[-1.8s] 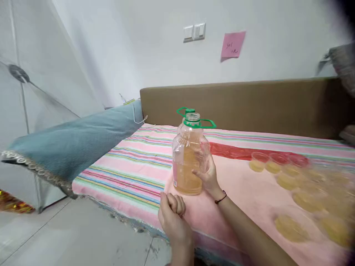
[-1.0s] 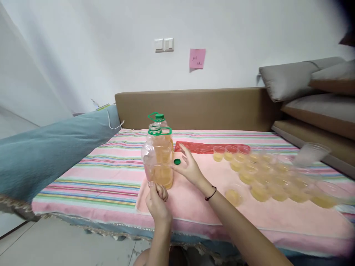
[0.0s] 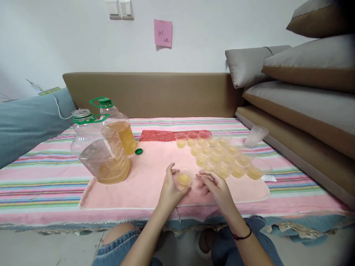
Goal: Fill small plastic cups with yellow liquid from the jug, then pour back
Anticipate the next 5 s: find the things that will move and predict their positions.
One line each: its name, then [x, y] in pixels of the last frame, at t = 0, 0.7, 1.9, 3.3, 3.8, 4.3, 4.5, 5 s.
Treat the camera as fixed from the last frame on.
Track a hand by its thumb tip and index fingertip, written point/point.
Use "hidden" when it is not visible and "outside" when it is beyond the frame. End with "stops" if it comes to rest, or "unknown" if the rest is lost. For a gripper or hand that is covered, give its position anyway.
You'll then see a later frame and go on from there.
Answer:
small clear plastic cup: [184, 180] [178, 163] [182, 149] stops
small clear plastic cup: hidden hidden hidden [255, 130] [255, 129] [265, 113] [255, 110] [193, 174]
left hand: [188, 187]/[175, 165] [184, 163]/[169, 151] [188, 151]/[175, 139] unknown
right hand: [201, 175]/[200, 175] [193, 177]/[191, 179] [188, 181]/[185, 180] [253, 129]/[264, 119] [253, 128]/[267, 117] [263, 113]/[280, 96] [254, 114]/[268, 88] [187, 183]/[195, 155]

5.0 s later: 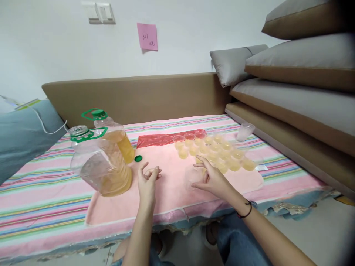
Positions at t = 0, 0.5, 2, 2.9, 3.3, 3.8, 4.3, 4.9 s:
large clear uncapped jug with green handle: [101, 164] [101, 164] [101, 173] [144, 195] [230, 243] [256, 232] [265, 236] [260, 236]
small clear plastic cup: [196, 175] [188, 180] [187, 183] stops
left hand: [159, 166]/[148, 163] [150, 169]/[141, 166] [68, 189]/[77, 182] [106, 227]/[128, 182] outside/[204, 196] outside/[231, 198] [233, 242]/[235, 201] [235, 253]/[248, 223]
right hand: [192, 184]/[195, 156] [187, 189]/[188, 162] [96, 188]/[111, 153] [140, 219]/[152, 160] outside/[234, 190] [272, 242]/[265, 189] [273, 244]/[263, 188] [268, 241]/[255, 189]

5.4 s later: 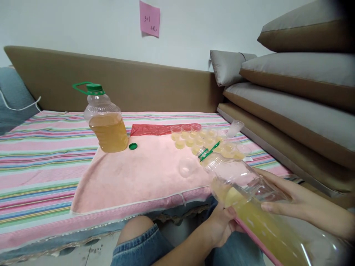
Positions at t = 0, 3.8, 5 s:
large clear uncapped jug with green handle: [258, 207] [250, 200] [250, 199]
left hand: [236, 211]/[247, 196] [220, 205]/[254, 190] [221, 205]/[253, 189]
right hand: [261, 203]/[246, 166] [250, 191]/[236, 166] [250, 188]/[239, 166]

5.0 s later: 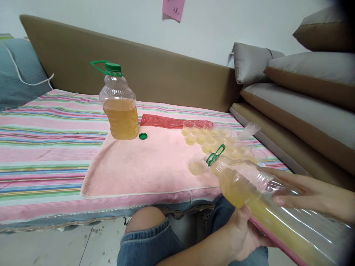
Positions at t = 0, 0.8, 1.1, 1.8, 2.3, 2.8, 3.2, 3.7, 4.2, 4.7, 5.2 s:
large clear uncapped jug with green handle: [273, 207] [274, 206] [272, 205] [271, 205] [269, 201] [264, 196] [238, 179] [145, 120] [99, 133] [101, 135] [102, 128]
left hand: [244, 209]/[275, 196] [243, 206]/[273, 194] [242, 207]/[272, 193] [242, 206]/[271, 193] [241, 200]/[266, 188] [235, 190]/[240, 178] [206, 179]/[204, 153] [115, 170]/[112, 167] [127, 169]/[117, 169] [132, 171]/[122, 167] [178, 162]/[181, 166]

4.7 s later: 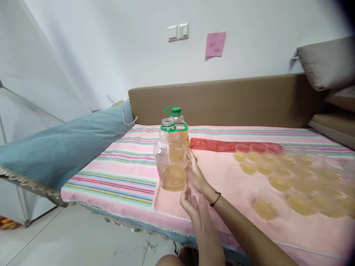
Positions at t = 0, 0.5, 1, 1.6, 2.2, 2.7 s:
small clear plastic cup: [267, 207] [267, 207] [267, 200] [270, 187] [261, 173] [258, 172]
left hand: [197, 193]/[186, 186] [245, 193]/[248, 197] [279, 215]/[248, 181] [285, 193]/[259, 168] [275, 178]/[254, 158] [272, 178]/[253, 158]
right hand: [184, 165]/[188, 147] outside/[328, 174] [312, 223]/[292, 209] [294, 214]/[279, 191] [290, 208]/[275, 197] [291, 209]/[276, 198]

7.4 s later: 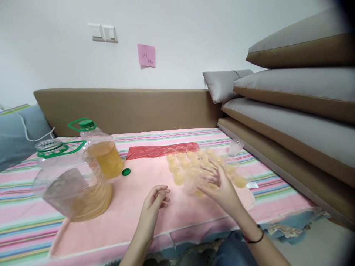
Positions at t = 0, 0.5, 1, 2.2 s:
large clear uncapped jug with green handle: [72, 185] [72, 185] [72, 185] [95, 186]
small clear plastic cup: [192, 180] [183, 193] [183, 196] [161, 208]
left hand: [167, 189]/[167, 188] [155, 196]/[158, 193] [156, 197]/[158, 194] [18, 239]/[35, 227]
right hand: [198, 184]/[209, 161] [179, 197]/[190, 177] [178, 198]/[190, 179] [68, 211]/[94, 170]

